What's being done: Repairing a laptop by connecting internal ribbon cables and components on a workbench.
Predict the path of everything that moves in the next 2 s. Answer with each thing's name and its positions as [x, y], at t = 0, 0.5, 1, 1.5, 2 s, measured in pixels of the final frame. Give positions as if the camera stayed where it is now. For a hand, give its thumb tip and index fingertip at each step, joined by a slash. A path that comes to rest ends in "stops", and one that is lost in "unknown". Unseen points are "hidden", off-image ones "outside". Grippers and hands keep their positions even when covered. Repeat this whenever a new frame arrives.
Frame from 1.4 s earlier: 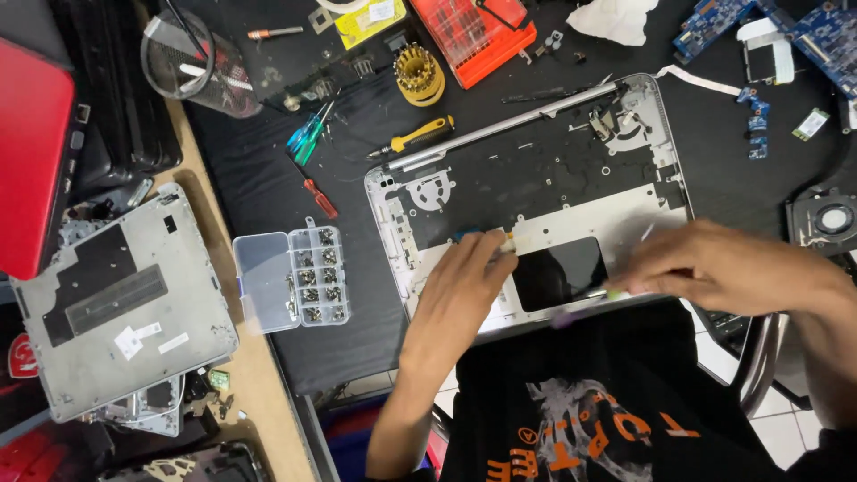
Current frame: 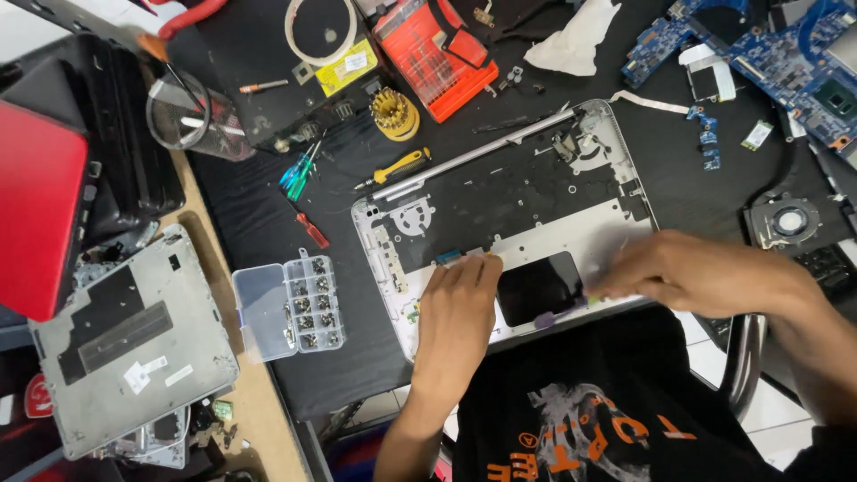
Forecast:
toothbrush with purple head: [588, 303] [611, 302] [627, 269] [635, 250] [627, 247]
left hand: [469, 283]/[493, 268] [474, 280]/[489, 278] [472, 277]/[489, 289] [498, 283]/[497, 282] [508, 286]/[497, 276]
right hand: [633, 288]/[591, 301] [655, 284]/[615, 308] [693, 266]/[622, 287] [691, 262]/[640, 269] [670, 256]/[629, 247]

